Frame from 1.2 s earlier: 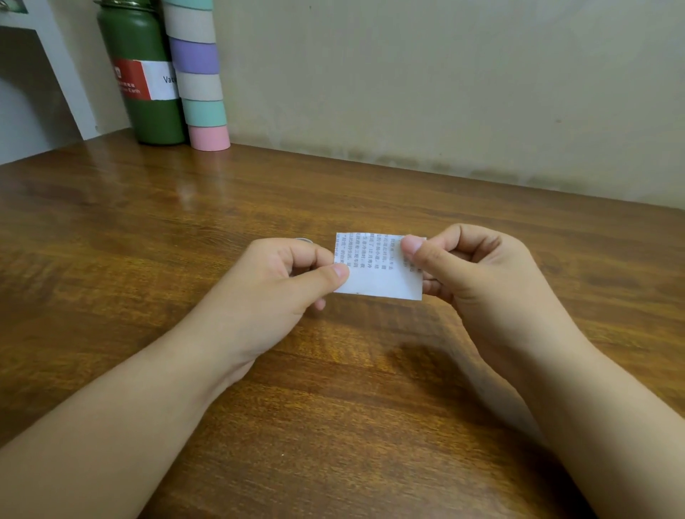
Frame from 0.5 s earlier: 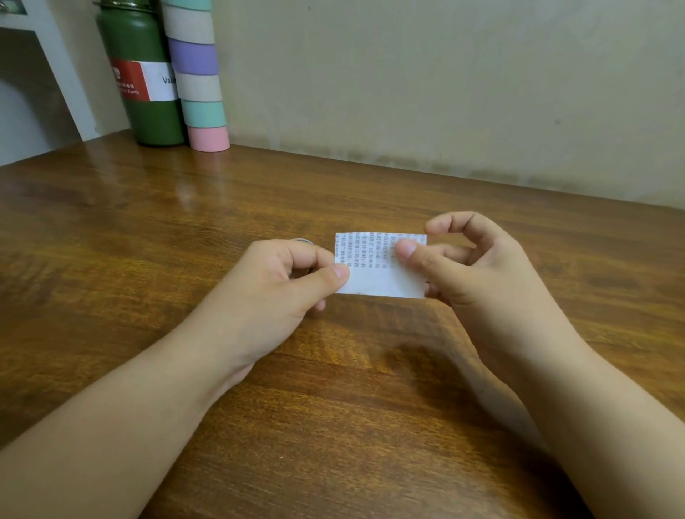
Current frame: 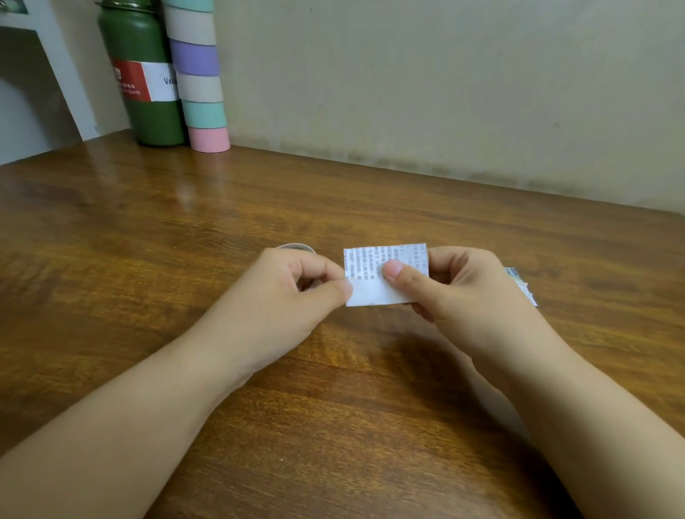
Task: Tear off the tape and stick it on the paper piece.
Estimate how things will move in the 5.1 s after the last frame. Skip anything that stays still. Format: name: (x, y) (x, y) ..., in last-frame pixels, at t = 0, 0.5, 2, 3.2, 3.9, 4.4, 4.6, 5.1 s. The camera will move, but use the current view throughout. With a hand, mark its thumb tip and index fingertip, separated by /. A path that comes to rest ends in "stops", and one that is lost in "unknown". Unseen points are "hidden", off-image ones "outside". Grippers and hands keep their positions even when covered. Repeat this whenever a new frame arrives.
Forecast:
small white printed paper piece: (385, 275) (373, 339) stops
left hand: (353, 284)/(350, 307) (367, 320)/(350, 328) (365, 323)/(350, 331) (365, 324)/(351, 330) (363, 322)/(351, 329) (365, 323)/(352, 331) (364, 323)/(350, 327) (362, 315)/(350, 320)
right hand: (383, 262)/(383, 287) (366, 327)/(396, 310) (352, 334)/(365, 305) (358, 327)/(368, 299) (362, 319)/(369, 292) (355, 334)/(364, 304) (369, 313)/(376, 288) (373, 311)/(365, 294)

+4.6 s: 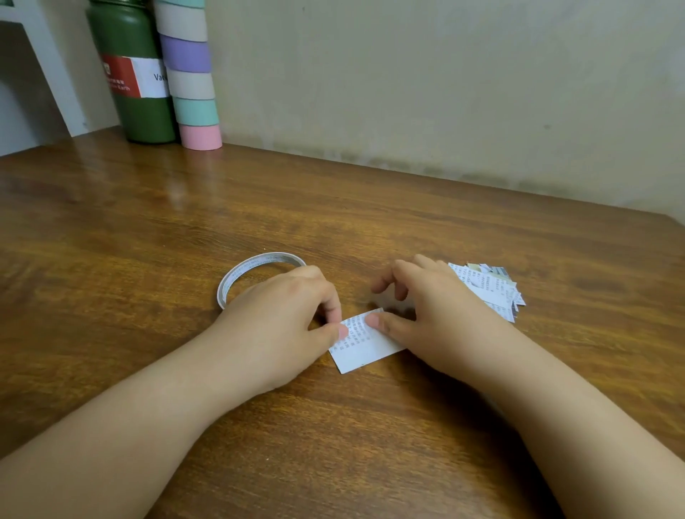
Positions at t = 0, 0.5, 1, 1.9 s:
small white printed paper piece: (363, 339) (360, 336) (477, 271) (498, 278)
thin white tape roll: (263, 285) (263, 285) (275, 267) (348, 287)
left hand: (353, 322)/(339, 326) (352, 314)/(339, 319) (304, 268)/(330, 266) (358, 303)/(366, 292)
right hand: (359, 312)/(366, 287) (362, 310)/(355, 293) (482, 251)/(496, 271) (369, 307)/(360, 302)

